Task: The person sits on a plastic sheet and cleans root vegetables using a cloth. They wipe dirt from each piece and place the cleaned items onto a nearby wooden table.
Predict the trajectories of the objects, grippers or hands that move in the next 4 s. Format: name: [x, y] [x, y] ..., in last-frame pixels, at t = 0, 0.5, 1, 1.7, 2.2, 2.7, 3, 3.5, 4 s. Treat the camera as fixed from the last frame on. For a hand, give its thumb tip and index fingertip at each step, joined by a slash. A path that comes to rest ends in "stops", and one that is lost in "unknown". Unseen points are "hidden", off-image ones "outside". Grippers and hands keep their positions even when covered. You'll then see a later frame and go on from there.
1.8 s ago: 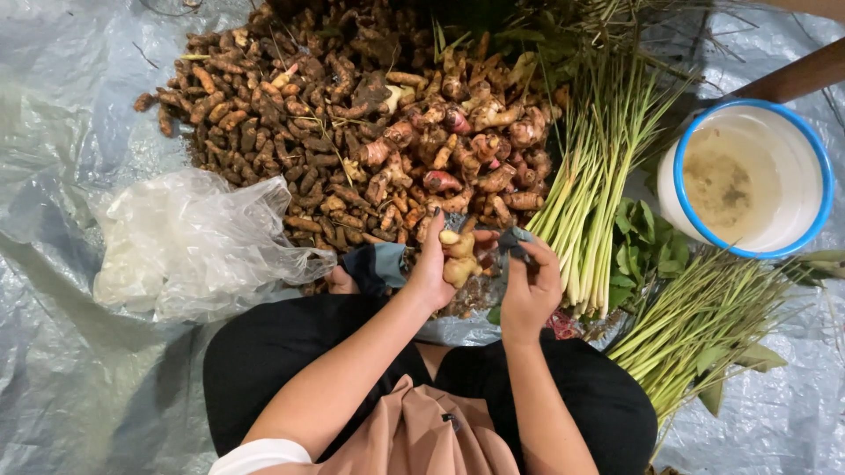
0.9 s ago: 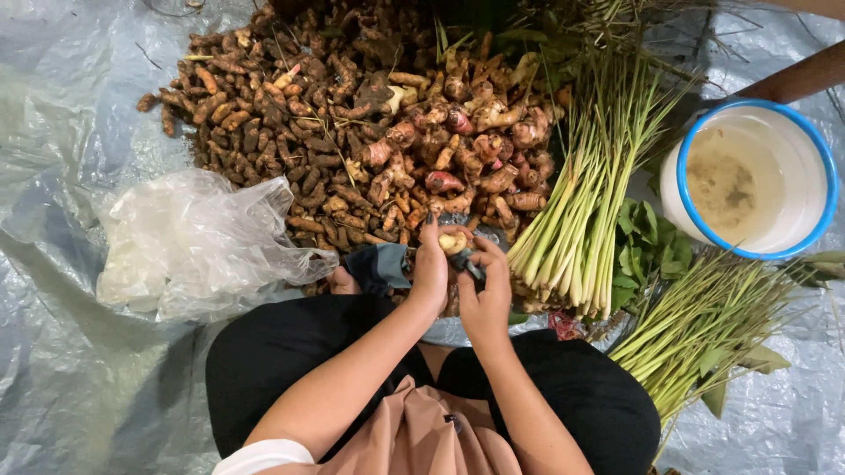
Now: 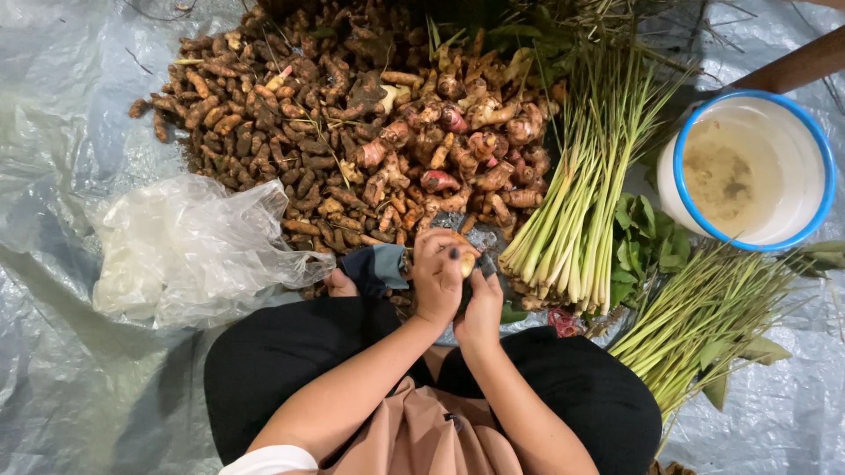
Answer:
pale yellow ginger root: [466, 261] [452, 261] [448, 255] [449, 255] [451, 252] [450, 254] [454, 249] [461, 266] [466, 269]
small dark grey wiping cloth: [482, 269] [502, 265] [481, 300] [477, 299] [478, 299] [493, 286] [497, 273] [490, 278] [500, 276]
left hand: [455, 249]/[475, 254] [426, 225]/[462, 234] [417, 219]/[453, 227] [422, 218]/[464, 236] [427, 220]/[463, 234] [423, 217]/[464, 235] [435, 224]/[471, 240] [442, 233]/[481, 251] [459, 242]/[481, 262]
right hand: [473, 265]/[470, 262] [505, 251]/[508, 225] [466, 265]/[468, 250] [466, 265]/[469, 258] [466, 268]/[471, 259] [499, 260]/[493, 250] [501, 243]/[489, 236] [461, 278]/[467, 251] [480, 262]/[480, 260]

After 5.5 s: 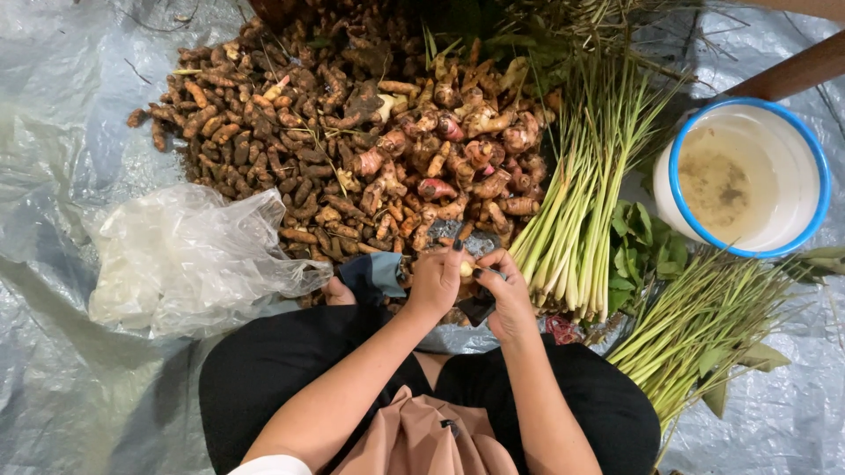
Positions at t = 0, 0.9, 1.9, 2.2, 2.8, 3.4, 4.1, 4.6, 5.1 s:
pale yellow ginger root: [466, 269] [459, 264] [465, 274] [466, 275] [469, 288] [453, 262] [449, 255] [454, 258] [460, 260]
small dark grey wiping cloth: [478, 302] [487, 280] [503, 287] [502, 284] [502, 281] [512, 290] [485, 272] [490, 272] [491, 258]
left hand: [458, 241]/[475, 264] [450, 240]/[462, 271] [458, 247]/[472, 272] [458, 246]/[470, 279] [467, 249]/[485, 250] [427, 223]/[471, 242] [427, 219]/[451, 248] [439, 223]/[458, 250] [443, 224]/[460, 245]
right hand: [481, 274]/[489, 268] [476, 268]/[483, 269] [479, 277]/[476, 270] [484, 274]/[481, 270] [478, 277]/[481, 279] [514, 253]/[501, 267] [471, 271]/[476, 254] [474, 268]/[478, 253] [502, 262]/[509, 246]

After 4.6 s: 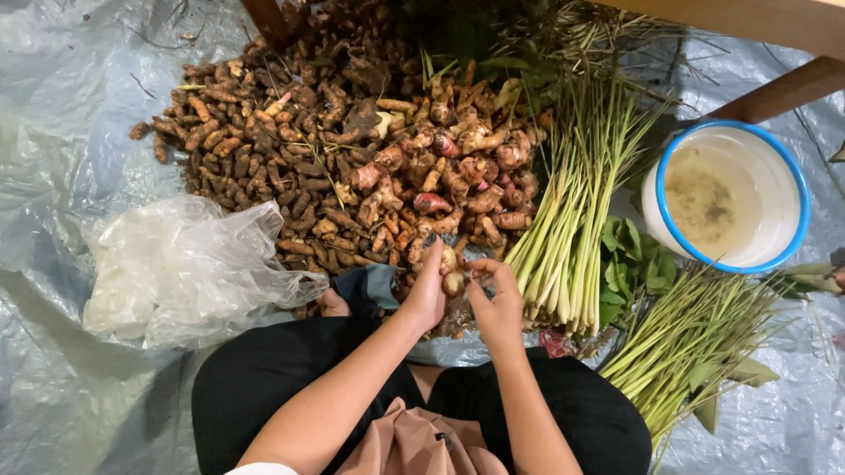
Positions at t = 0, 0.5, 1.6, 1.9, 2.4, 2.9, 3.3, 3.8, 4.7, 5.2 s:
pale yellow ginger root: [450, 270] [456, 273] [478, 258] [476, 255] [465, 249] [465, 250] [463, 260] [453, 254] [465, 254] outside
small dark grey wiping cloth: [486, 285] [487, 271] [511, 284] [519, 285] [508, 296] [505, 270] [484, 262] [455, 266] [486, 278] [713, 19]
left hand: [436, 236]/[454, 263] [440, 237]/[457, 258] [479, 266]/[475, 246] [478, 265]/[473, 248] [468, 259]/[463, 243] [466, 253]/[462, 240] [469, 268]/[460, 258] [446, 251]/[434, 249] [449, 235]/[464, 240] [458, 231]/[472, 230]
right hand: [470, 281]/[474, 266] [497, 275]/[504, 260] [489, 269]/[495, 261] [508, 266]/[508, 259] [513, 265]/[512, 258] [512, 273]/[522, 253] [484, 272]/[485, 264] [446, 284]/[459, 252] [477, 273]/[482, 249] outside

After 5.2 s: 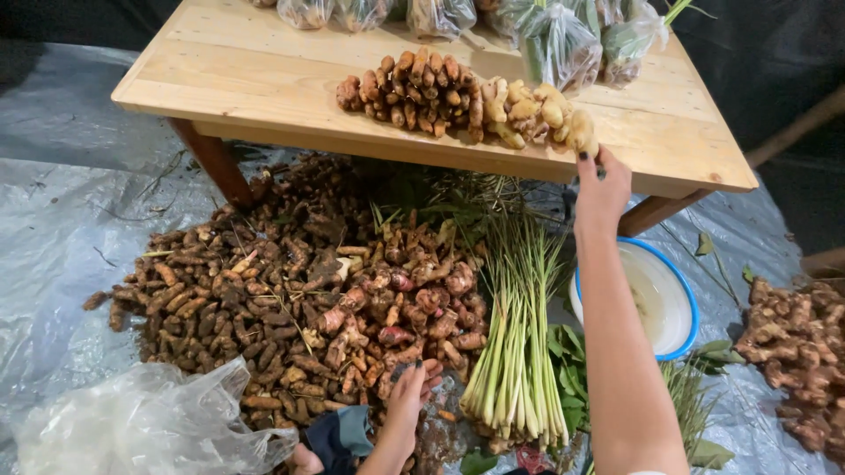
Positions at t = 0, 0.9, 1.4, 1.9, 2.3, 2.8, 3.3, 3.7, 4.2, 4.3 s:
pale yellow ginger root: [581, 135] [574, 109] [573, 140] [573, 140] [573, 140] [573, 140] hidden hidden hidden hidden
small dark grey wiping cloth: [573, 195] [566, 168] [530, 338] [487, 399] [464, 406] [474, 399] [470, 403] [437, 403] [442, 401] [474, 387]
knobbly brown ginger root: hidden hidden hidden hidden [434, 379] [434, 379] [435, 394] [429, 390] [425, 404] [440, 402]
left hand: [423, 364]/[436, 360] [431, 369]/[442, 371] [412, 368]/[412, 367] [381, 366]/[391, 372] [390, 380]/[391, 370] [406, 385]/[409, 375] [429, 386]/[426, 381] [428, 388]/[424, 389] [429, 389]/[426, 401] [434, 389]/[428, 399]
right hand: [585, 155]/[595, 146] [580, 122]/[599, 118] [531, 294]/[525, 304] [477, 374]/[477, 376] [448, 373]/[468, 357] [469, 361]/[473, 372] [466, 377]/[460, 367] [440, 406]/[434, 381] [446, 397]/[443, 377] [474, 383]/[479, 364]

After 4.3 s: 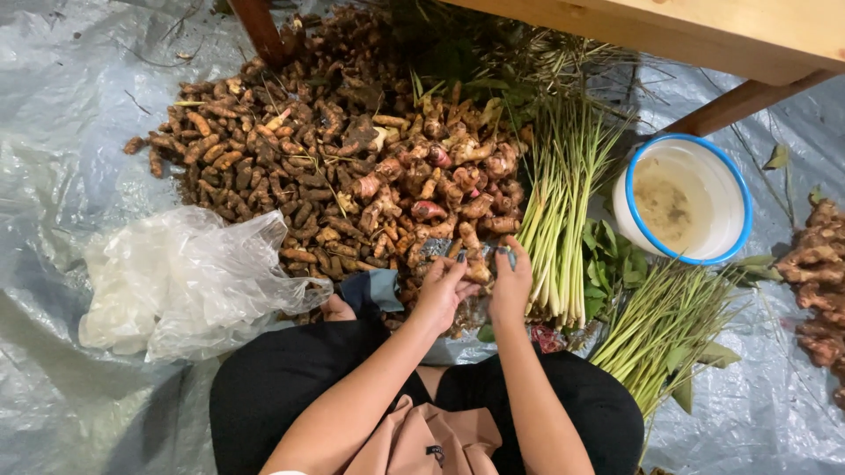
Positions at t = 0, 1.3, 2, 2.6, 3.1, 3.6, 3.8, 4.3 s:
small dark grey wiping cloth: [503, 259] [510, 255] [493, 256] [491, 261] [484, 262] [493, 261] [487, 262] [508, 256]
knobbly brown ginger root: [473, 261] [466, 261] [479, 279] [462, 263] [468, 272] [466, 271] [468, 282] [474, 276]
left hand: [464, 257]/[456, 266] [449, 256]/[451, 262] [474, 265]/[476, 280] [447, 247]/[444, 270] [476, 265]/[462, 278] [469, 248]/[480, 271] [471, 253]/[469, 272] [466, 249]/[460, 255]
right hand: [504, 255]/[511, 239] [516, 249]/[516, 245] [502, 247]/[494, 259] [484, 263]/[486, 266] [478, 270]/[475, 269] [487, 244]/[478, 236] [481, 257]/[480, 244] [522, 253]/[519, 253]

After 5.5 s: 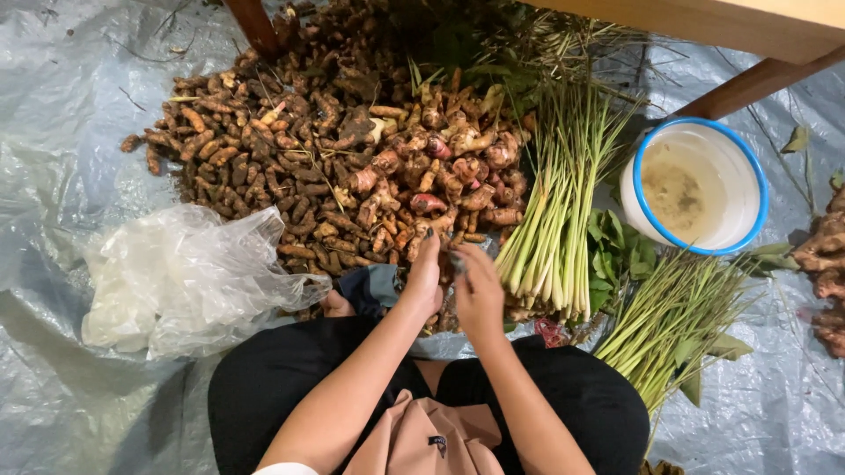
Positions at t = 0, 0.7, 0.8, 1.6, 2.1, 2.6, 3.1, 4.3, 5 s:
small dark grey wiping cloth: [454, 265] [461, 270] [443, 267] [498, 256] [446, 264] [438, 277] [448, 268] [456, 276] [492, 264]
knobbly brown ginger root: [444, 267] [445, 258] [437, 263] [454, 263] [439, 268] [438, 259] [443, 251] [438, 265] [467, 224]
left hand: [430, 235]/[446, 243] [425, 227]/[421, 228] [429, 227]/[427, 227] [450, 230]/[470, 246] [439, 233]/[454, 243] [424, 235]/[430, 241] [425, 231]/[435, 247] [408, 226]/[420, 248] [444, 222]/[432, 200]
right hand: [461, 272]/[461, 260] [469, 271]/[468, 246] [449, 279]/[442, 255] [506, 252]/[515, 245] [451, 273]/[457, 263] [437, 273]/[437, 250] [459, 260]/[457, 292] [451, 267]/[449, 253] [474, 253]/[470, 252]

